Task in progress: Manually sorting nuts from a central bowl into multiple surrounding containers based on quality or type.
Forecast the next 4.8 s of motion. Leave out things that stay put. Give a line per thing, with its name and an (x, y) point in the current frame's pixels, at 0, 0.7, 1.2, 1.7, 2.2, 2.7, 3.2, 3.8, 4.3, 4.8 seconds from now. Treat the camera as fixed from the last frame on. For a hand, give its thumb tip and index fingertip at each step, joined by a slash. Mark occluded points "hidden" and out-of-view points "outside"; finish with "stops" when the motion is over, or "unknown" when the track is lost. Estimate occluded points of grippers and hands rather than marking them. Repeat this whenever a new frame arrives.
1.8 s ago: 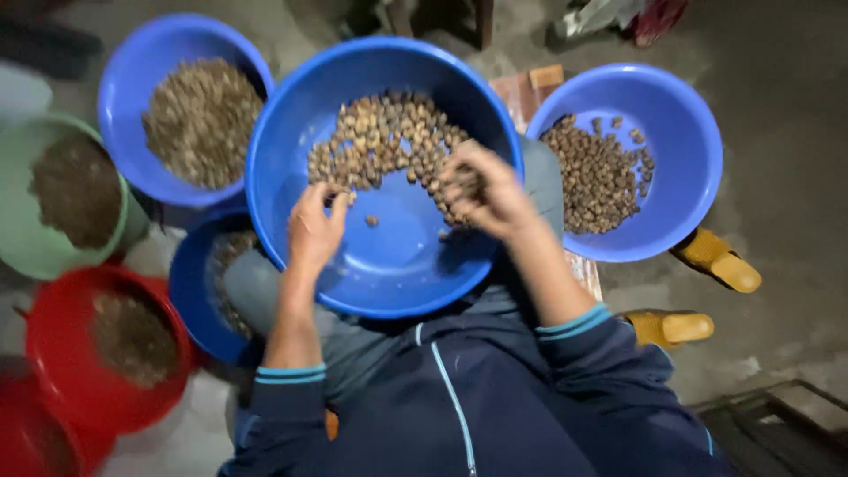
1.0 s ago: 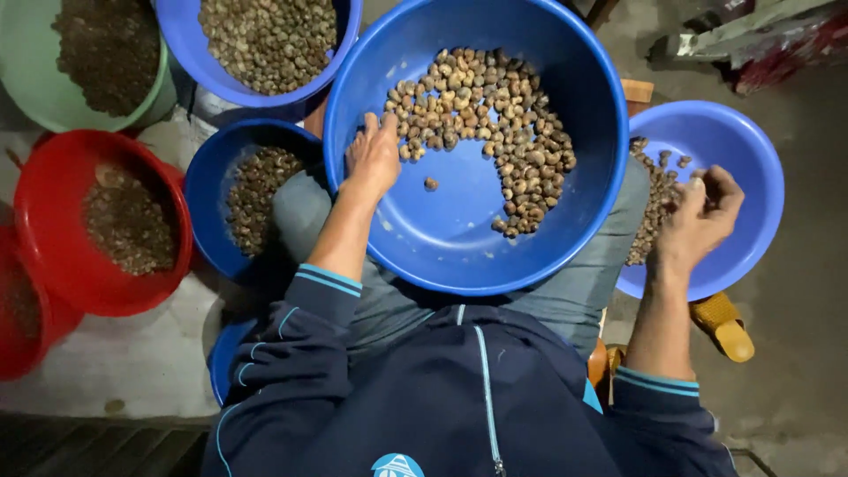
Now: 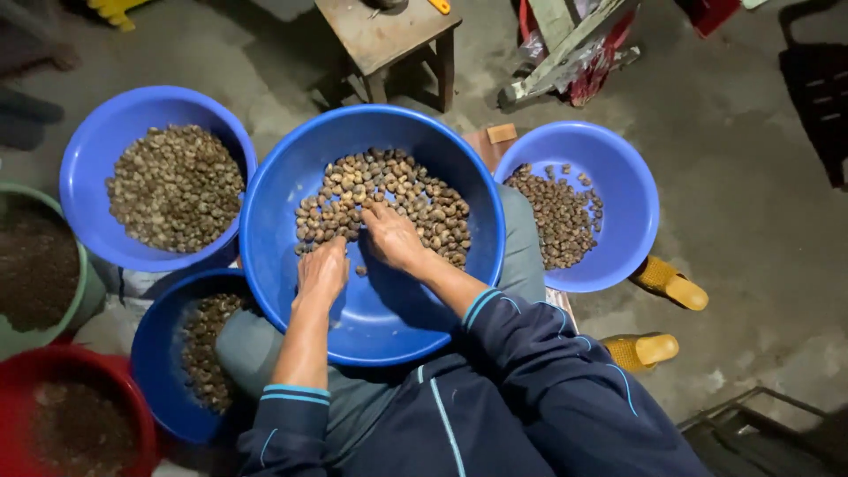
left hand: (352, 257)/(338, 252) (332, 246)/(326, 250) (315, 231)/(315, 225) (309, 244)/(313, 246) (328, 257)/(312, 255) (337, 269)/(321, 263) (339, 256)/(327, 259) (302, 237)/(302, 259) (304, 278)/(303, 278) (313, 246)/(308, 256)
right hand: (368, 231)/(366, 219) (352, 261)/(358, 250) (352, 270)/(363, 265) (360, 238)/(368, 247) (361, 246)/(365, 233) (365, 246)/(379, 236) (358, 224)/(353, 230) (356, 233)/(363, 250) (329, 270)/(331, 259) (329, 257)/(334, 259)

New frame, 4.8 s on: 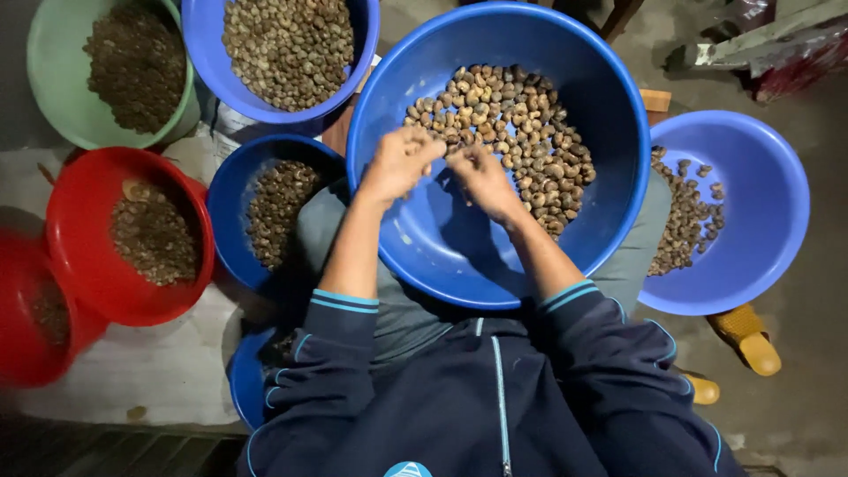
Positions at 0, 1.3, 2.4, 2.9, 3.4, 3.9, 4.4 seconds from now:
handful of brown nuts: hidden hidden (439, 145) (434, 145) (478, 170) (668, 204) (687, 250)
left hand: (447, 145)/(432, 152) (414, 158)/(405, 141) (431, 112)/(448, 124) (436, 110)/(441, 121) (487, 129)/(492, 154) (515, 154)/(512, 159) (534, 207)/(553, 196)
right hand: (450, 162)/(451, 166) (487, 142)/(486, 159) (427, 189)/(430, 190) (433, 172)/(434, 186) (489, 129)/(470, 157) (701, 167)/(669, 172) (721, 243)/(700, 240)

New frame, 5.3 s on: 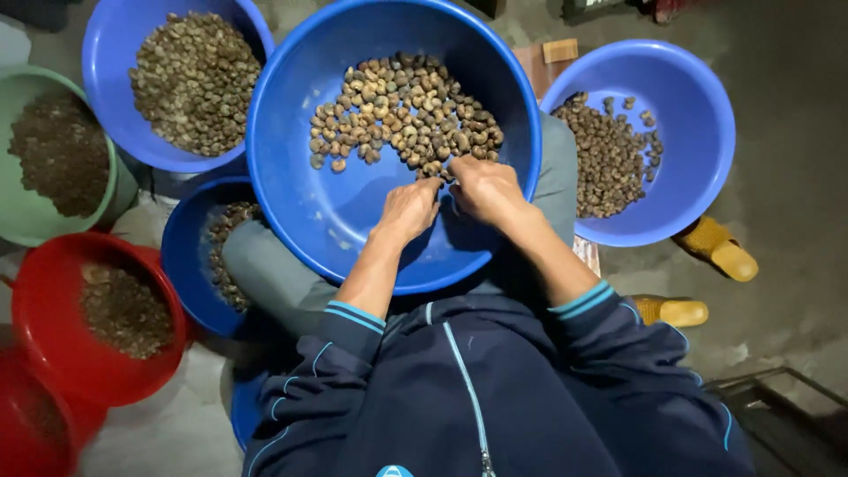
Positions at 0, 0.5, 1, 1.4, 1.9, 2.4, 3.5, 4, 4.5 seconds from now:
left hand: (433, 205)/(434, 191) (411, 163)/(409, 169) (436, 187)/(430, 177) (404, 148)/(406, 148) (426, 182)/(419, 161) (419, 182)/(410, 174) (426, 204)/(421, 190) (385, 145)/(393, 157) (425, 173)/(418, 167)
right hand: (457, 188)/(459, 175) (450, 187)/(449, 169) (466, 123)/(462, 133) (454, 161)/(454, 157) (460, 126)/(449, 123) (438, 192)/(450, 176) (435, 151)/(436, 146) (431, 162)/(444, 158) (448, 102)/(450, 132)

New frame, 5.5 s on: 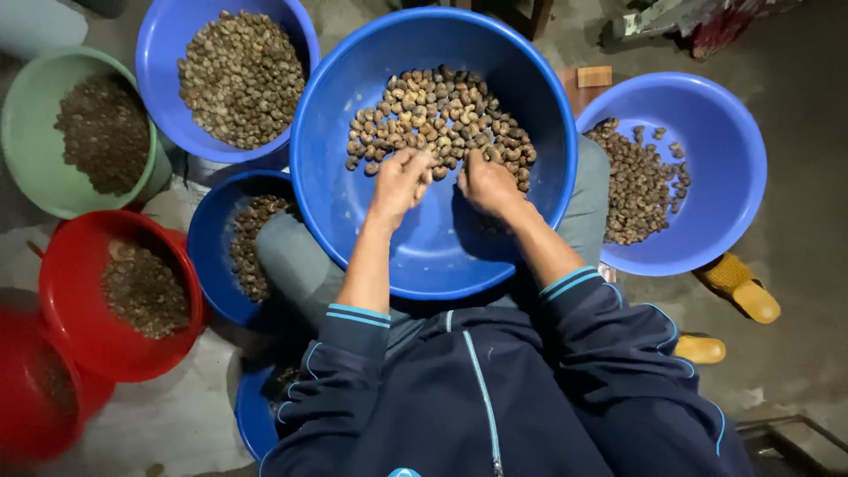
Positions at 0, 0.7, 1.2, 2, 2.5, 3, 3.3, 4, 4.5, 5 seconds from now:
large blue plastic basin: (433, 154) (433, 154) (433, 154) (433, 154) (433, 154) (419, 146) (418, 140) (437, 152) (430, 156) (417, 160)
handful of brown nuts: hidden hidden hidden (451, 177) (625, 174) (650, 212) hidden hidden hidden hidden
left hand: (427, 156)/(430, 163) (441, 179)/(435, 172) (436, 160)/(435, 163) (473, 167)/(472, 161) (416, 163)/(416, 158) (304, 157)/(311, 119) (299, 148)/(308, 116) (347, 177)/(356, 165) (405, 193)/(404, 184) (360, 166)/(361, 159)
right hand: (461, 175)/(473, 166) (456, 156)/(466, 148) (464, 167)/(459, 154) (464, 143)/(440, 154) (651, 140)/(622, 150) (671, 203)/(657, 202) (668, 175)/(662, 164) (553, 128)/(555, 72) (548, 132)/(557, 83) (527, 149)/(548, 103)

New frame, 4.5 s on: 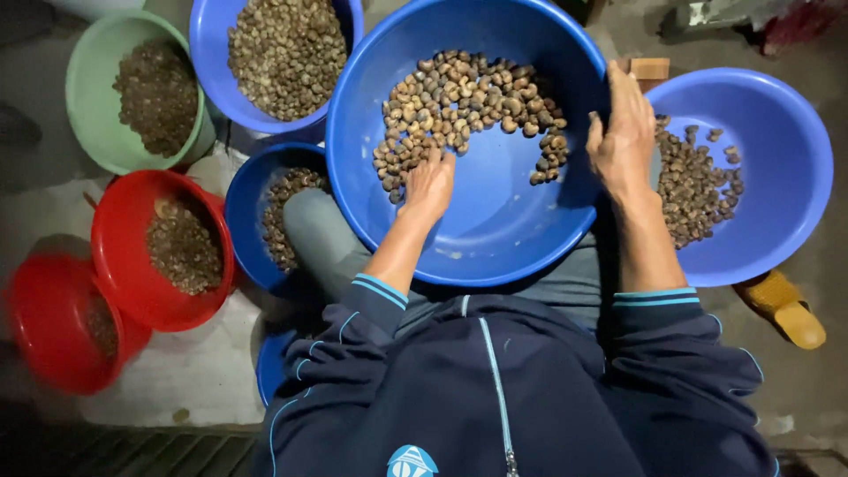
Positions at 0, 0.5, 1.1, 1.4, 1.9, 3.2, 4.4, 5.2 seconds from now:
left hand: (442, 174)/(441, 165) (402, 142)/(403, 135) (413, 177)/(405, 172) (414, 183)/(411, 183) (402, 131)/(416, 139) (417, 144)/(419, 145) (421, 134)/(418, 138) (438, 164)/(428, 153)
right hand: (599, 118)/(615, 65) (574, 134)/(604, 86) (449, 183)/(444, 170) (459, 149)/(455, 153) (460, 150)/(468, 134) (450, 147)/(461, 144) (449, 139)/(461, 141) (443, 150)/(448, 131)

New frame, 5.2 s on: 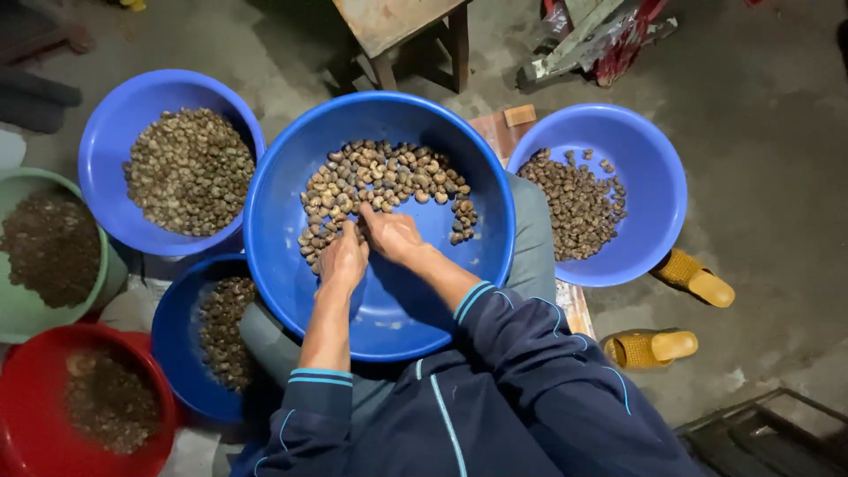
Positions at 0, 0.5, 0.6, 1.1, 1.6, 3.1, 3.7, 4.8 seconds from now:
handful of brown nuts: hidden hidden (339, 243) (380, 236) (558, 191) hidden hidden hidden
left hand: (363, 244)/(352, 237) (350, 230)/(342, 233) (338, 222)/(336, 226) (388, 226)/(385, 216) (321, 266)/(314, 232) (361, 251)/(350, 259) (371, 254)/(352, 237) (341, 246)/(330, 235)
right hand: (366, 230)/(365, 212) (367, 222)/(369, 220) (368, 219)/(363, 224) (384, 196)/(372, 215) (576, 164)/(549, 171) (396, 243)/(392, 231) (382, 220)/(389, 224) (370, 211)/(372, 219)

